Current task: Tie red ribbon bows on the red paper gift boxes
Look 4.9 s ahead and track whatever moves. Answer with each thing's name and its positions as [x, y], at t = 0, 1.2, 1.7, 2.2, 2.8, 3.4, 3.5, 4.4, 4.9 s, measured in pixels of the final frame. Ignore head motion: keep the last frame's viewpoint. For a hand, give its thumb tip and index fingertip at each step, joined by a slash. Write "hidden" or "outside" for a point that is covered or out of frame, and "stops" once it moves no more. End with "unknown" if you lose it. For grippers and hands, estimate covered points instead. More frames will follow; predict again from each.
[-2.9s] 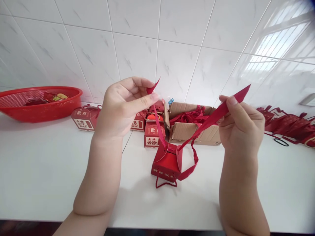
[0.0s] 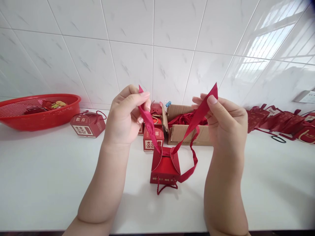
red satin ribbon: [169, 153] [167, 153] [165, 154] [165, 154] [165, 154] [166, 153] [166, 153] [173, 150] [196, 119]
left hand: [153, 92]/[137, 105] [142, 84]/[143, 100] [146, 92]/[143, 95] [150, 96]/[142, 83] [152, 96]/[145, 93] [160, 90]/[156, 90] [164, 90]/[161, 91] [181, 85]/[176, 88] [213, 89]/[204, 89]
right hand: [209, 97]/[203, 99] [204, 100]/[213, 105] [206, 100]/[209, 102] [205, 102]/[205, 108] [213, 99]/[216, 111] [205, 97]/[209, 91] [204, 95]/[205, 92] [209, 92]/[205, 90] [217, 90]/[215, 90]

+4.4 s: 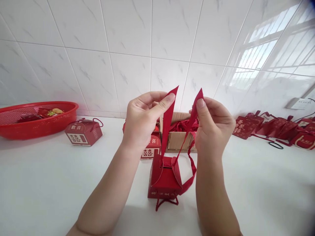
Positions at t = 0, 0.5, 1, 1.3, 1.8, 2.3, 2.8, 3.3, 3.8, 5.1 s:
red satin ribbon: [169, 161] [192, 127] [201, 119] [201, 121] [194, 125] [193, 124] [188, 129] [188, 129] [190, 130] [189, 134]
left hand: [175, 96]/[171, 98] [206, 99]/[198, 99] [211, 104]/[206, 98] [204, 108]/[198, 105] [190, 114]/[180, 113] [190, 123]/[186, 133] [184, 121]/[190, 129] [185, 130]/[191, 130] [187, 128]/[189, 132] [169, 124]/[167, 126]
right hand: [202, 102]/[199, 100] [210, 99]/[209, 100] [210, 101]/[205, 110] [202, 103]/[204, 116] [190, 108]/[187, 116] [198, 110]/[193, 117] [199, 129]/[192, 131] [197, 129]/[191, 132] [195, 128]/[190, 132] [215, 135]/[221, 146]

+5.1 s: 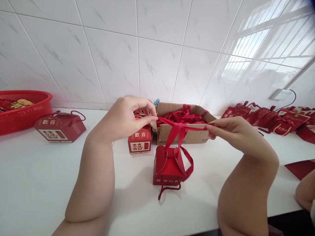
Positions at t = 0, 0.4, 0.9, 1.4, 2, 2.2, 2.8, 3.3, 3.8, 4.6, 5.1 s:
red satin ribbon: [179, 128] [177, 136] [173, 145] [173, 155] [172, 154] [172, 155] [171, 156] [171, 158] [171, 158] [180, 159] [183, 155]
left hand: [157, 117]/[155, 119] [149, 120]/[143, 122] [131, 132]/[125, 133] [123, 142]/[117, 144] [121, 147]/[115, 151] [121, 149]/[116, 151] [119, 149]/[114, 152] [118, 149]/[112, 152] [117, 148]/[112, 150] [172, 159]/[162, 157] [181, 161]/[165, 159]
right hand: [206, 128]/[211, 139] [208, 139]/[218, 151] [215, 148]/[219, 159] [221, 161]/[221, 169] [224, 167]/[224, 175] [226, 168]/[226, 178] [226, 170]/[225, 179] [229, 172]/[228, 181] [230, 168]/[229, 173] [187, 155]/[192, 169] [190, 157]/[182, 157]

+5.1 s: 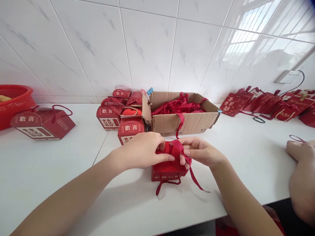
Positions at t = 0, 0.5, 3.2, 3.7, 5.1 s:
red paper gift box with cord handle: [167, 164] [167, 164] [172, 166] stops
left hand: [174, 156]/[157, 155] [173, 149]/[161, 152] unknown
right hand: [184, 152]/[175, 152] [180, 148]/[169, 143] [176, 150]/[172, 153] [175, 154]/[175, 162] [175, 145]/[174, 158]

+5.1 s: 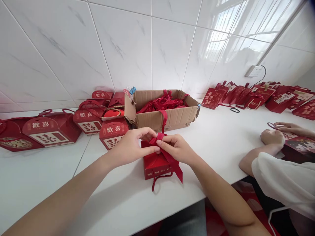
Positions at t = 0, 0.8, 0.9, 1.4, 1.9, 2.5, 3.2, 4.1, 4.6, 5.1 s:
red paper gift box with cord handle: [157, 161] [157, 159] [156, 158] [156, 158] [158, 158] [155, 157] [155, 160] [155, 165] [154, 166] [153, 167]
red satin ribbon: [158, 140] [159, 137] [158, 138] [156, 140] [156, 140] [154, 142] [158, 144] [158, 151] stops
left hand: [159, 147]/[157, 142] [157, 141]/[152, 141] [157, 140]/[152, 141] [156, 140]/[152, 140] [155, 142]/[153, 140] [153, 141]/[148, 139] [152, 146]/[151, 148] [151, 148]/[155, 150] stops
right hand: [157, 141]/[157, 154] [158, 140]/[161, 138] [158, 140]/[165, 136] [156, 145]/[155, 141] [161, 142]/[158, 143] [156, 143]/[155, 148] [161, 138]/[158, 140] [166, 149]/[164, 142] [160, 174]/[180, 173] [164, 151]/[167, 153]

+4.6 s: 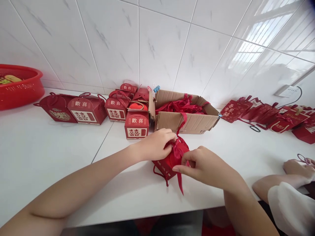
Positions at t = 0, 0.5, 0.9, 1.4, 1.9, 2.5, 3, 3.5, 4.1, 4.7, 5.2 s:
red satin ribbon: [177, 151] [176, 149] [174, 148] [170, 149] [171, 146] [175, 147] [176, 148] [178, 147] [179, 148] [176, 147] [174, 145]
left hand: [170, 145]/[173, 147] [170, 144]/[173, 147] [171, 145]/[173, 147] [166, 142]/[168, 146] [164, 142]/[169, 142] [169, 145]/[165, 146] [174, 147]/[162, 145] [178, 146]/[161, 146] [179, 145]/[162, 145] [177, 144]/[162, 143] [176, 141]/[163, 143]
right hand: [177, 169]/[195, 174] [183, 149]/[185, 153] [180, 146]/[178, 142] [188, 148]/[174, 151] [188, 149]/[176, 145] [181, 146]/[177, 139] [182, 146]/[180, 142] [183, 148]/[180, 142] [182, 152]/[181, 150] [185, 151]/[175, 148] [187, 153]/[173, 147]

